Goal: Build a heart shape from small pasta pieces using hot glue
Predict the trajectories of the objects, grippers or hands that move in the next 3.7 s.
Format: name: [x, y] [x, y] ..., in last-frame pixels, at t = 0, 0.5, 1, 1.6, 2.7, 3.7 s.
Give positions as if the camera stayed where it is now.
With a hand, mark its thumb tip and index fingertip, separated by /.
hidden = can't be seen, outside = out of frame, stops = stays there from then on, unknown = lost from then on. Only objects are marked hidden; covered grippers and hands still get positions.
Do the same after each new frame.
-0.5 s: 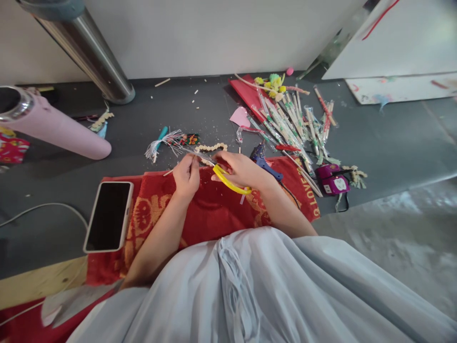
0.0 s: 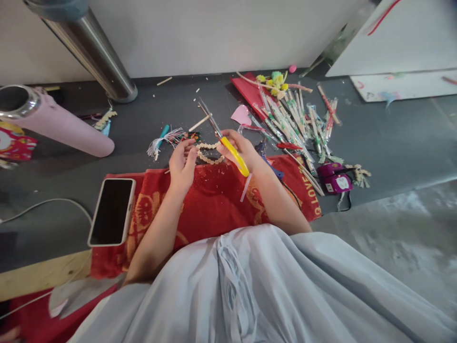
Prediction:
yellow-handled scissors: [223, 139] [197, 128] [182, 147] [180, 148] [165, 150] [169, 153]
thin wooden stick: [200, 123] [174, 103] [159, 124] [156, 125] [134, 127] [138, 130]
left hand: [193, 149]/[195, 141] [216, 166]/[205, 134] [201, 173]/[189, 153] [202, 177]/[186, 156] [193, 184]/[175, 153] [201, 186]/[176, 149]
right hand: [210, 148]/[216, 140] [181, 135]/[188, 126] [169, 151]/[175, 143] [170, 154]/[175, 144] [164, 170]/[172, 149] [159, 167]/[171, 164]

